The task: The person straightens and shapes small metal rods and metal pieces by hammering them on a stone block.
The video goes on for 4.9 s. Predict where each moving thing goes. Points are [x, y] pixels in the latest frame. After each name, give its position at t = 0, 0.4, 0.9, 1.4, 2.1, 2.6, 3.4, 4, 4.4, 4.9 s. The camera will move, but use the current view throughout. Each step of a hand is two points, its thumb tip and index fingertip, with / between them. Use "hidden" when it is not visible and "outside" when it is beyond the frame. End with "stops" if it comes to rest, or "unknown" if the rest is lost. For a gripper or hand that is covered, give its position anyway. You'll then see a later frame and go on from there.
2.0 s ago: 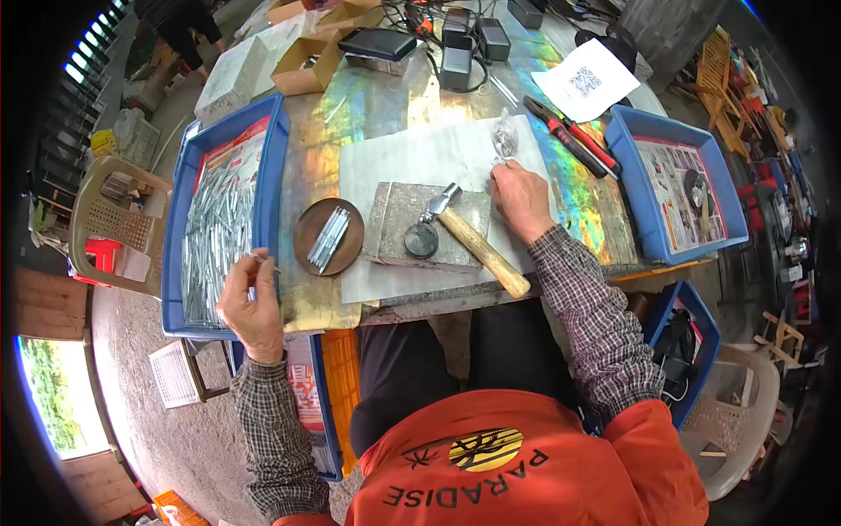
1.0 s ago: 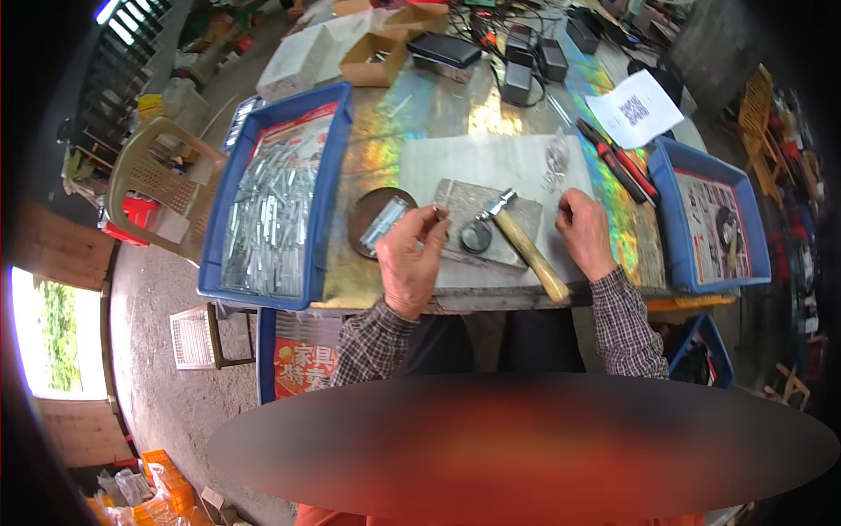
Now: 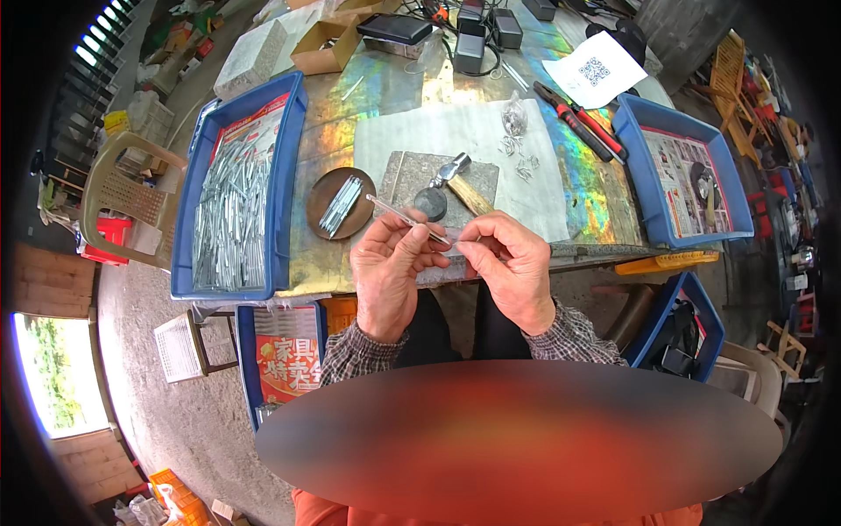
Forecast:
ball-peen hammer with wooden handle: [472, 199] [472, 199] [472, 199] [472, 199] [472, 199] [472, 199] [472, 199] [472, 199] [472, 199] [495, 200]
thin metal rod: [407, 220] [409, 228] [410, 230] [407, 234] [386, 190] [397, 184] [423, 186] [426, 207] [434, 215] [437, 213]
left hand: [419, 227]/[419, 217] [418, 235]/[420, 225] [417, 236]/[419, 226] [420, 240]/[421, 231] [403, 195]/[403, 189] [413, 193]/[410, 187] [423, 203]/[419, 189] stops
right hand: [460, 247]/[463, 240] [464, 254]/[468, 251] [462, 255]/[467, 254] [457, 253]/[463, 255] [480, 237]/[488, 233] [478, 238]/[486, 232] [454, 205]/[458, 188] [434, 231]/[428, 213] [457, 235]/[452, 210] [512, 237]/[519, 208]

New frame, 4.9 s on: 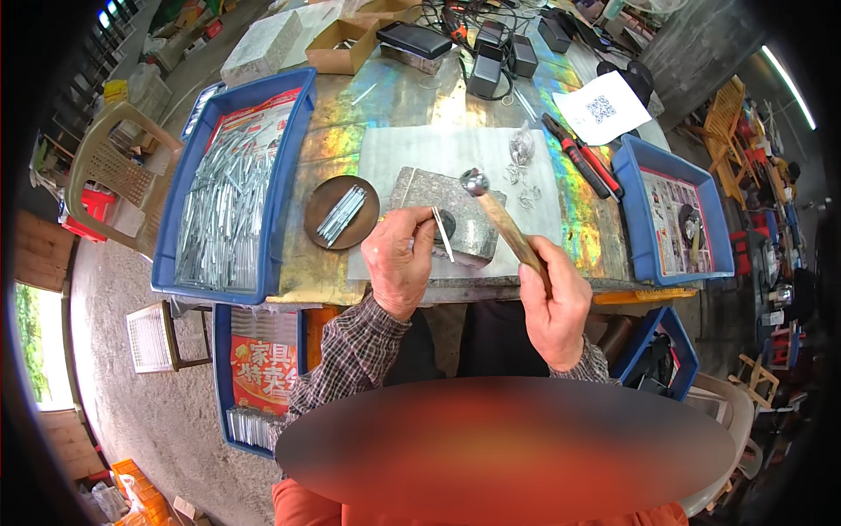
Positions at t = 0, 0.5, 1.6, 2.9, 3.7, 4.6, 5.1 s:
ball-peen hammer with wooden handle: [507, 229] [483, 232] [498, 223] [482, 231] stops
thin metal rod: [443, 234] [446, 235] [388, 226] [437, 291] [346, 213] hidden hidden
left hand: [429, 221]/[428, 209] [430, 217]/[429, 210] [400, 213]/[403, 211] [430, 303]/[434, 284] [341, 237]/[342, 236] [233, 208]/[233, 207] [249, 185]/[230, 186]
right hand: [516, 265]/[527, 238] [506, 272]/[510, 247] [514, 253]/[520, 227] [437, 287]/[443, 286] [450, 293]/[448, 288] stops

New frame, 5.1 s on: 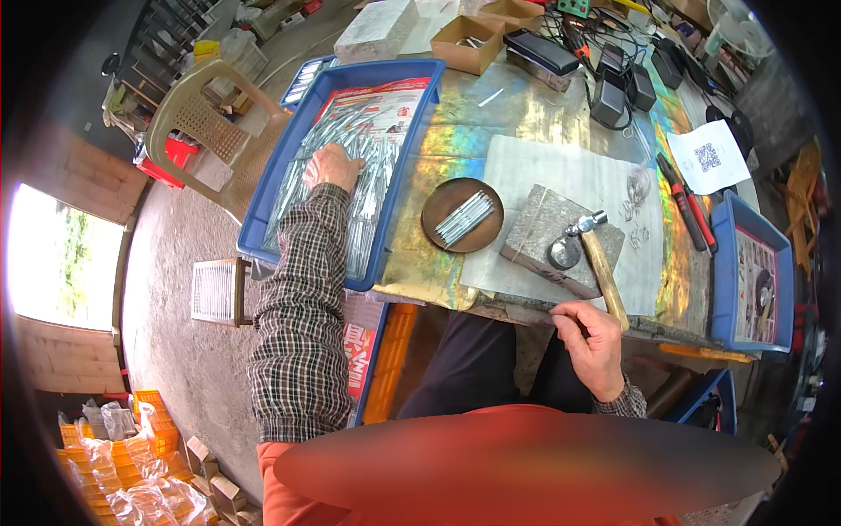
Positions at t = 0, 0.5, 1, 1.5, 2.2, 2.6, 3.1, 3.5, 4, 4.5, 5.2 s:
thin metal rod: hidden hidden [367, 147] [436, 186] [470, 208] [514, 223] [542, 260] [539, 265] stops
left hand: [359, 163]/[337, 160] [342, 167]/[331, 167] [374, 164]/[372, 168] [442, 206]/[440, 205] [477, 230]/[477, 223] [526, 248]/[527, 241] [548, 273]/[551, 260] [547, 281]/[548, 271] stops
right hand: [558, 319]/[557, 314] [578, 316]/[580, 308] [643, 251]/[644, 246] [636, 224]/[635, 225] [645, 239]/[648, 237] [642, 266]/[644, 260] [574, 306]/[580, 298] [572, 305]/[576, 305] [576, 302]/[577, 307] [579, 297]/[579, 301] [572, 297]/[575, 298]

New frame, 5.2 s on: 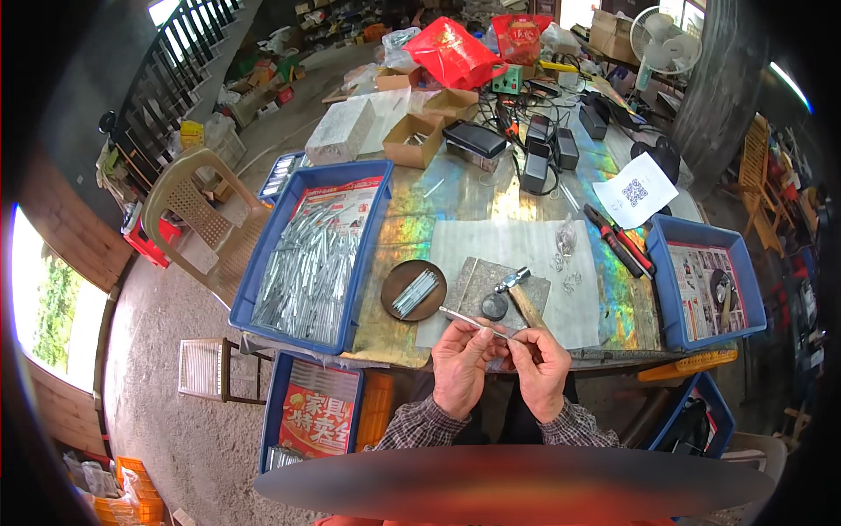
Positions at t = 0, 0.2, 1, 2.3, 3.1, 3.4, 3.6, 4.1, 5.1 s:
ball-peen hammer with wooden handle: [524, 305] [524, 305] [524, 305] [524, 305] [524, 305] [529, 310] [539, 306] [564, 322] [548, 310]
thin metal rod: [476, 323] [475, 325] [455, 284] [492, 288] [493, 307] [497, 314] [500, 313] [497, 314] [459, 297]
left hand: [484, 332]/[482, 324] [483, 332]/[481, 325] [472, 293]/[470, 288] [485, 302]/[485, 290] [484, 304]/[487, 292] [486, 305]/[488, 295] [486, 303]/[488, 294] [486, 302]/[486, 295] [470, 288]/[473, 285]
right hand: [511, 342]/[514, 343] [510, 341]/[512, 344] [533, 334]/[540, 333] [492, 295]/[495, 274] [496, 335]/[499, 321] [544, 344]/[546, 315] [554, 335]/[560, 313] [561, 354]/[572, 330] [561, 337]/[569, 318]

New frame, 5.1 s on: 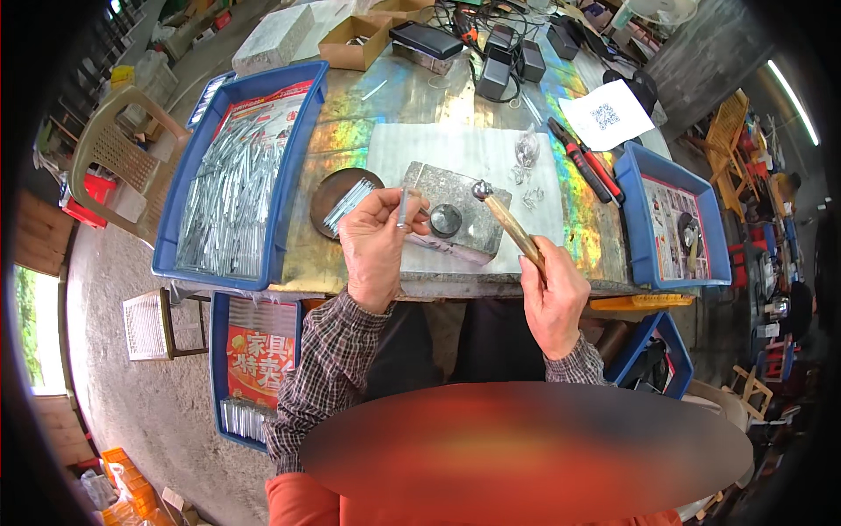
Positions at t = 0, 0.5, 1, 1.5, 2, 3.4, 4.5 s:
ball-peen hammer with wooden handle: [511, 227] [489, 225] stops
thin metal rod: [402, 209] [381, 230] [443, 267] [446, 286] [385, 226] hidden hidden
left hand: [416, 197]/[418, 195] [394, 223]/[395, 217] [439, 282]/[439, 251] [434, 294]/[441, 271] [367, 250]/[370, 238] [228, 230]/[228, 233] [225, 235]/[220, 229]
right hand: [526, 260]/[535, 238] [505, 259]/[513, 228] [441, 302]/[441, 275] [449, 281]/[450, 278] [457, 277]/[453, 264] [457, 290]/[451, 287] [541, 226]/[543, 222]

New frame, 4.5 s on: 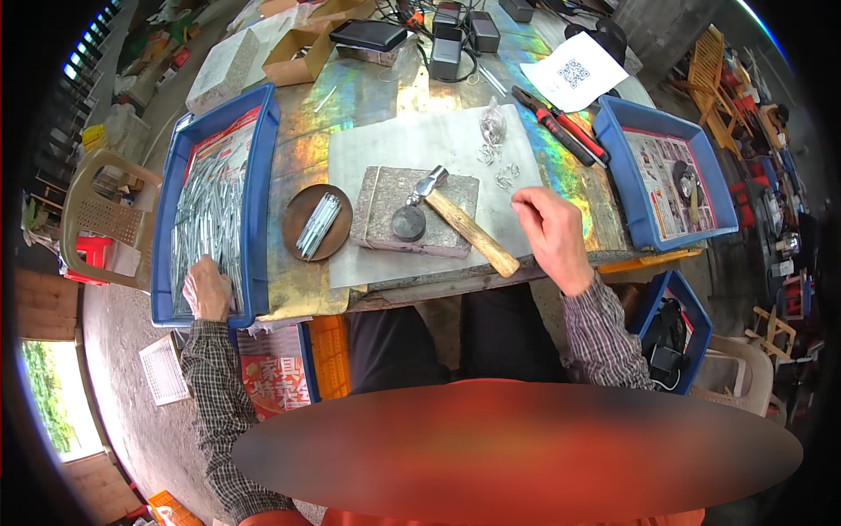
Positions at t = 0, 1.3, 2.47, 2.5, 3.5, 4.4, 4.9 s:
thin metal rod: hidden [217, 258] [371, 213] [371, 213] [390, 249] [386, 254] [387, 258]
left hand: [214, 274]/[208, 269] [215, 273]/[213, 264] [376, 222]/[372, 214] [376, 222]/[372, 214] [398, 257]/[399, 243] [396, 262]/[397, 248] [405, 264]/[402, 258]
right hand: [518, 206]/[520, 201] [521, 191]/[522, 186] [520, 220]/[525, 216] [520, 220]/[525, 217] [449, 277]/[446, 259] [442, 280]/[447, 271] [443, 277]/[448, 277]

